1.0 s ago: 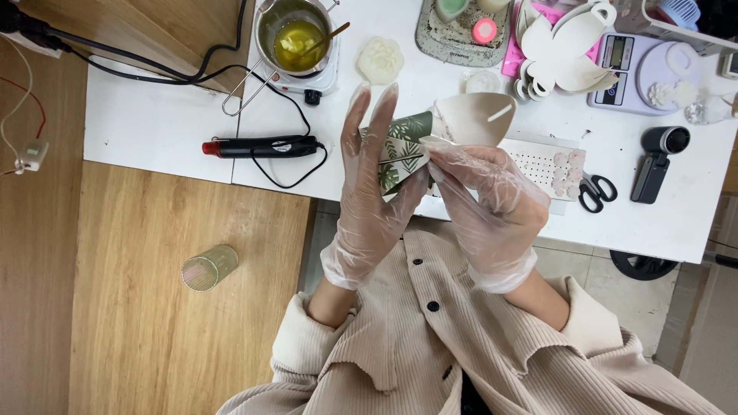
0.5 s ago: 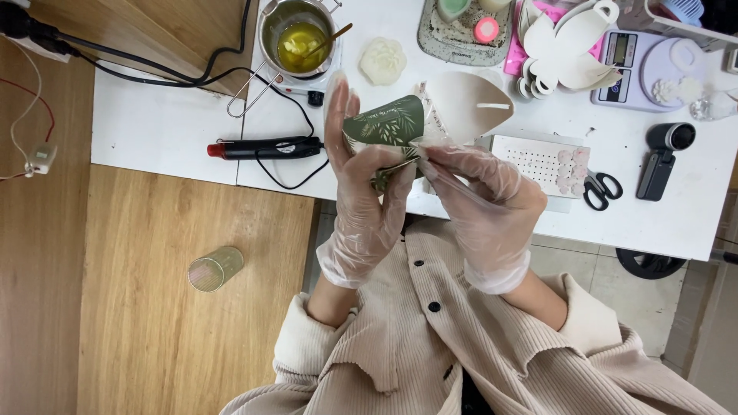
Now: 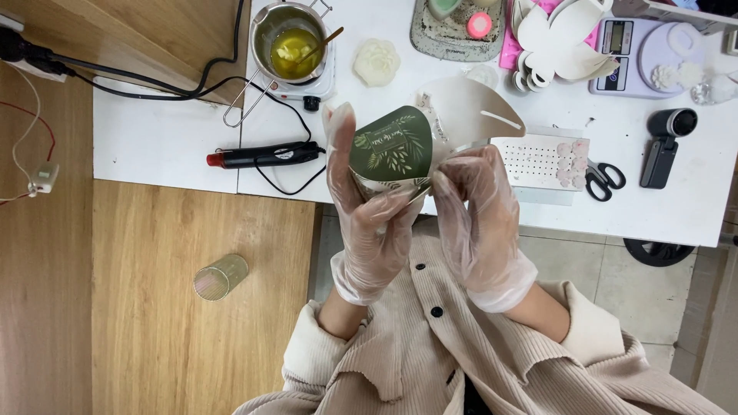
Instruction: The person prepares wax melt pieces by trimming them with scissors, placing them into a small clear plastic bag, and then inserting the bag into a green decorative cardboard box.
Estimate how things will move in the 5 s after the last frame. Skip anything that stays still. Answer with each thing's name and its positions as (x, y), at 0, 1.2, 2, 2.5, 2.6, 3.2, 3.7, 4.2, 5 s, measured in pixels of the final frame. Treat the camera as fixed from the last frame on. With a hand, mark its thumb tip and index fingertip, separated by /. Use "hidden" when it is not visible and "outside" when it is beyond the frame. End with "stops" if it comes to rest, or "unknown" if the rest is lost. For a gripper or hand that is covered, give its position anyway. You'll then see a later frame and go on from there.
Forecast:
green leaf-patterned cardboard box: (406, 144) (428, 147) (441, 159) (417, 91) (410, 89) (395, 74) (390, 94) (406, 98) (429, 124)
clear plastic bag of wax melts: hidden hidden (472, 165) (439, 123) (420, 107) (413, 86) (419, 116) (425, 135) (428, 152)
left hand: (418, 190)/(404, 189) (397, 180)/(405, 183) (401, 155)/(397, 151) (359, 103)/(344, 26) (335, 74)/(373, 16) (326, 34)/(383, 11) (329, 56)/(401, 48) (348, 54)/(411, 52) (377, 71)/(452, 63)
right hand: (442, 175)/(449, 168) (432, 169)/(442, 176) (521, 137)/(597, 35) (491, 139)/(495, 129) (458, 154)/(481, 112) (454, 155)/(470, 126) (431, 159)/(442, 123) (434, 153)/(462, 116) (426, 185)/(476, 21)

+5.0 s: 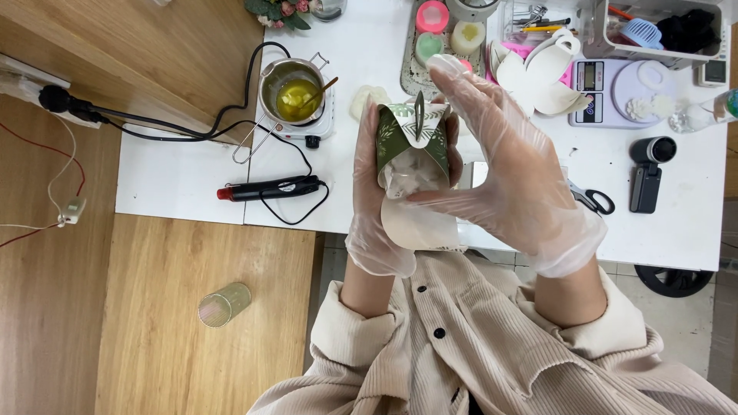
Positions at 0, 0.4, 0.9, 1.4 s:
left hand: (366, 111)/(427, 102) (373, 97)/(440, 96) (368, 106)/(423, 93) (358, 110)/(415, 85)
right hand: (409, 202)/(435, 71) (411, 194)/(456, 84) (422, 179)/(454, 118) (424, 190)/(436, 170)

